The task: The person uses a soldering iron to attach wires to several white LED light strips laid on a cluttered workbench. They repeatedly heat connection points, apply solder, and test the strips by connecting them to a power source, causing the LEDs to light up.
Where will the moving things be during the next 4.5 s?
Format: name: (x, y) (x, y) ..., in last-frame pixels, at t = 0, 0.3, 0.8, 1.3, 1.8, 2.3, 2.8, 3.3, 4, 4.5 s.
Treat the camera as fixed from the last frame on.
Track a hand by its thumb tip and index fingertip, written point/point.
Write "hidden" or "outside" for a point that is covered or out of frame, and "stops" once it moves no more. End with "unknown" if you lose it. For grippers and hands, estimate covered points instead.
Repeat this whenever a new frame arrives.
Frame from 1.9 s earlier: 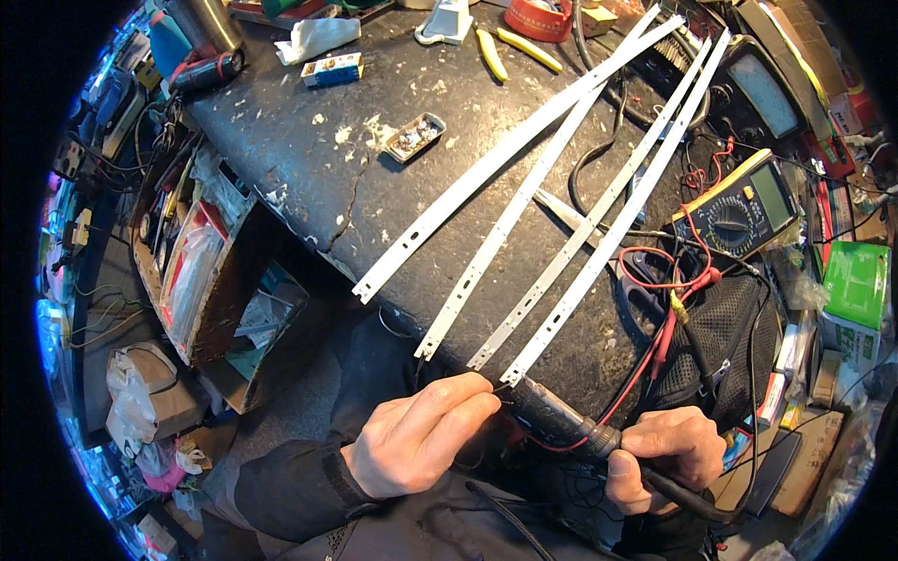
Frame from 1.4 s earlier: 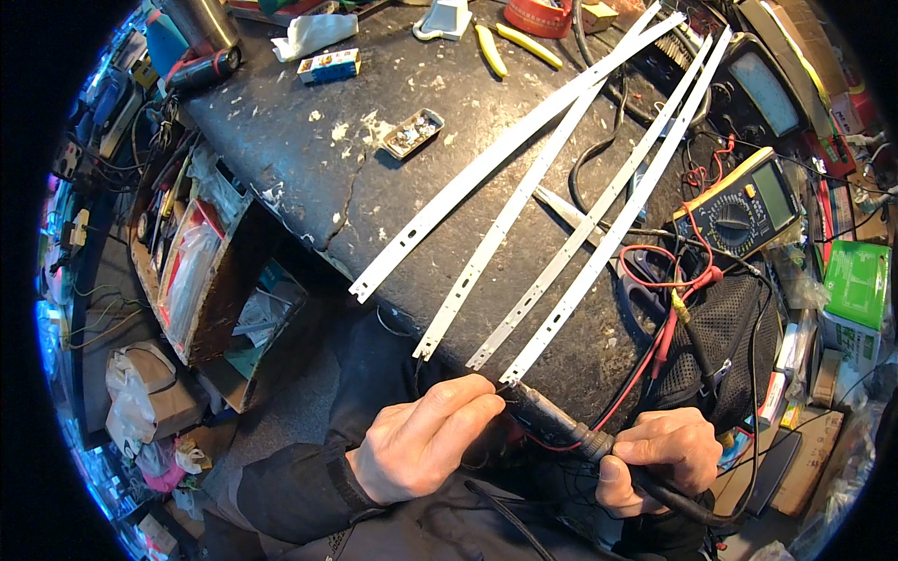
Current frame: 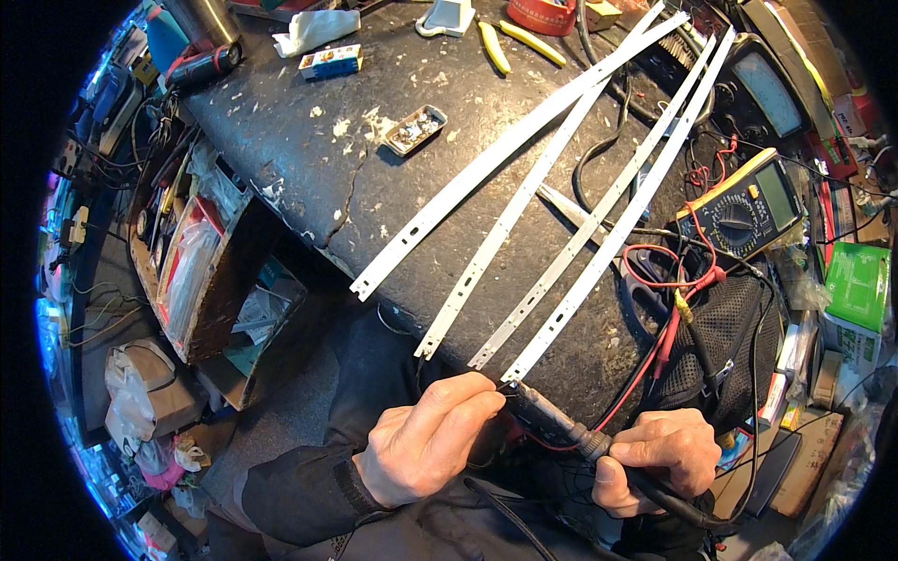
soldering iron: (593, 445) (601, 451) (606, 446) (607, 445) (605, 444) (612, 450) (611, 449) (630, 451) (605, 453) (594, 451)
left hand: (484, 415)/(499, 395) (484, 414)/(499, 394) (480, 413)/(498, 395) (479, 413)/(496, 396) (482, 395)/(480, 387) (487, 403)/(481, 398) (494, 409)/(490, 393) (490, 415)/(501, 405) (498, 409)/(493, 406) (501, 410)/(495, 408)
right hand: (586, 459)/(617, 450) (595, 465)/(623, 457) (606, 462)/(639, 452) (608, 457)/(641, 449) (603, 455)/(639, 449) (613, 461)/(645, 455) (609, 465)/(645, 450) (629, 469)/(662, 450) (605, 465)/(634, 456) (592, 459)/(617, 455)

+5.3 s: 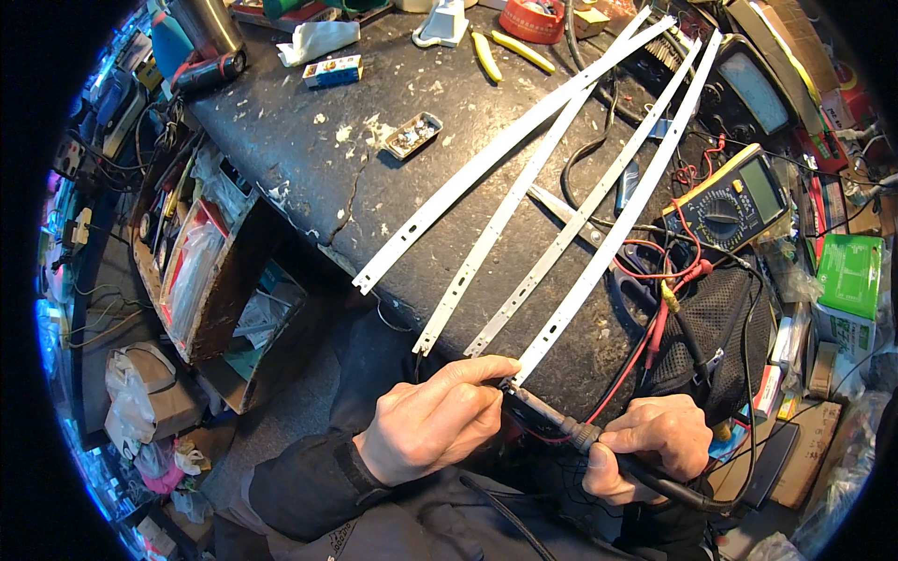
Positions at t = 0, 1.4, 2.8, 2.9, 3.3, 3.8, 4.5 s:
soldering iron: (586, 436) (623, 441) (707, 7) (701, 5) hidden hidden outside
white LED strip: (627, 222) (624, 222) (662, 162) (661, 162) (653, 177) (637, 179) (630, 175)
white LED strip: (586, 210) (586, 210) (586, 210) (586, 210) (586, 210) (586, 210) (624, 167)
left hand: (497, 403)/(490, 398) (490, 399)/(490, 402) (515, 379)/(515, 362) (513, 380)/(522, 363) (504, 401)/(513, 381) (365, 348)/(371, 337) (507, 324)/(507, 291)
right hand: (582, 443)/(605, 439) (631, 448)/(657, 436) outside/(726, 5) outside/(717, 4) (699, 32)/(679, 22) (601, 232)/(626, 233) (578, 231)/(604, 225)

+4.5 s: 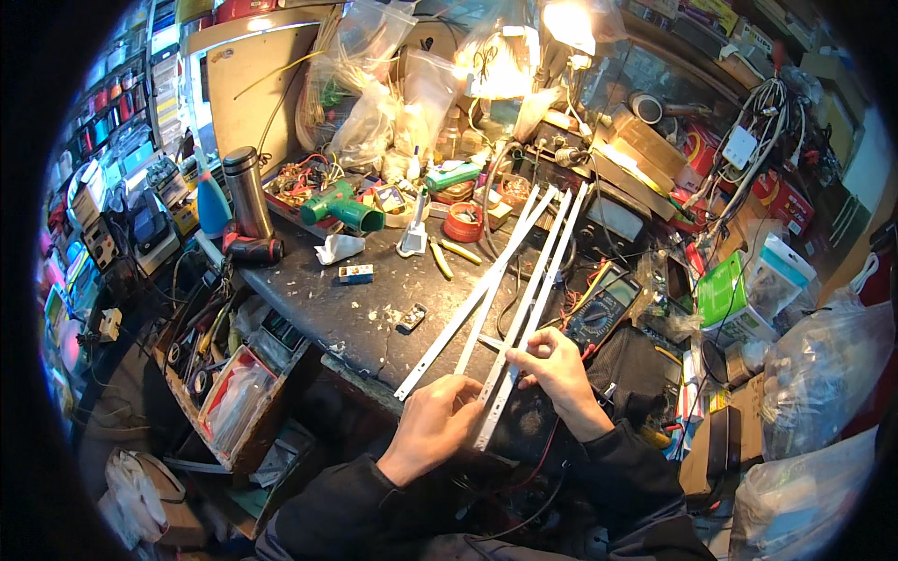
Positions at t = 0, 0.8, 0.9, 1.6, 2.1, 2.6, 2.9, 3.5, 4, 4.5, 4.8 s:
white LED strip: (536, 313) (542, 343) (538, 343) (516, 329) (518, 333) (520, 347) (521, 349) (519, 353) (522, 348) stops
white LED strip: (522, 311) (526, 345) (520, 345) (506, 325) (508, 327) (503, 342) stops
white LED strip: (488, 296) (488, 296) (488, 296) (481, 317) (484, 316) (478, 340) (479, 343) stops
white LED strip: (477, 292) (477, 295) (476, 294) (498, 278) (502, 304) (495, 328) stops
left hand: (481, 406)/(477, 391) (396, 392)/(389, 388) (399, 395)/(393, 389) (449, 371)/(438, 348) (463, 366)/(461, 353) (433, 418)/(432, 409) (446, 414)/(445, 402) (447, 419)/(451, 405) (442, 415)/(453, 412) stops
right hand: (509, 352)/(524, 346) (522, 376)/(518, 367) (515, 379)/(512, 371) (483, 376)/(477, 361) (487, 372)/(481, 361) (496, 371)/(487, 361) (497, 372)/(490, 360) stops

